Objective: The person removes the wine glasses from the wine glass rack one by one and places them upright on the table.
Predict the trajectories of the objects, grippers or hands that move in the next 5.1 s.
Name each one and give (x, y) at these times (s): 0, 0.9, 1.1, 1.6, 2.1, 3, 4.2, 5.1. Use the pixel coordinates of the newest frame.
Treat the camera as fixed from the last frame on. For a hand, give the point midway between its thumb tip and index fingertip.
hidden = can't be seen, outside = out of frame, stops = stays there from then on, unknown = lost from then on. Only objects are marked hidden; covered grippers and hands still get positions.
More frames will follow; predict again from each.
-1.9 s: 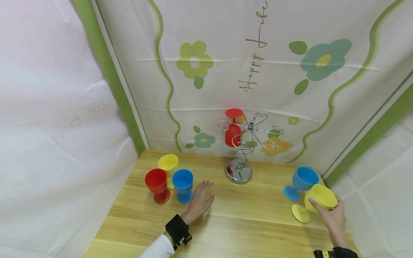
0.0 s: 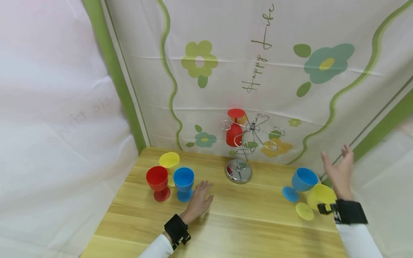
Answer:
red plastic wine glass: (235, 131) (235, 131) (235, 131) (235, 131) (235, 131) (235, 131) (235, 131) (243, 151)
left hand: (213, 192) (213, 191) (213, 192) (213, 192) (215, 194) (215, 194) (216, 188) (227, 138)
right hand: (339, 149) (250, 119) (251, 119) (256, 123) (257, 122) (252, 118) (286, 143) (331, 203)

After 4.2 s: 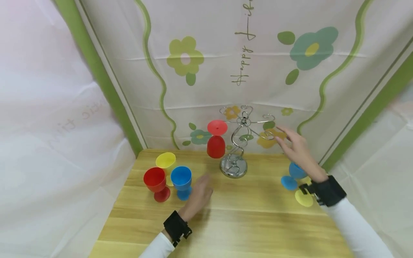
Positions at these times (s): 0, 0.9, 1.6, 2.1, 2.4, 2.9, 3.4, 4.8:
red plastic wine glass: (216, 142) (218, 144) (225, 142) (223, 141) (225, 142) (226, 139) (231, 138) (244, 151)
left hand: (212, 184) (219, 134) (224, 133) (220, 133) (217, 132) (215, 128) (217, 125) (225, 135)
right hand: (277, 133) (326, 190) (315, 193) (313, 193) (312, 192) (312, 192) (312, 193) (312, 196)

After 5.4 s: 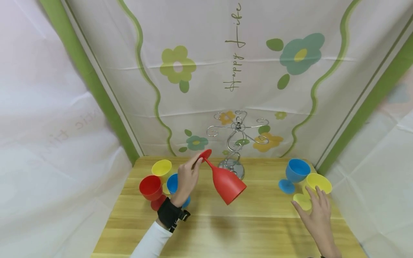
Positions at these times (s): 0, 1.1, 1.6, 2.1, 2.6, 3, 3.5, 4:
red plastic wine glass: (225, 181) (229, 176) (230, 177) (232, 178) (244, 176) (264, 178) (279, 181) (282, 184)
left hand: (203, 157) (211, 179) (214, 183) (216, 185) (218, 184) (218, 184) (216, 185) (215, 188)
right hand: (302, 197) (247, 182) (230, 177) (231, 178) (244, 177) (265, 177) (283, 179) (286, 182)

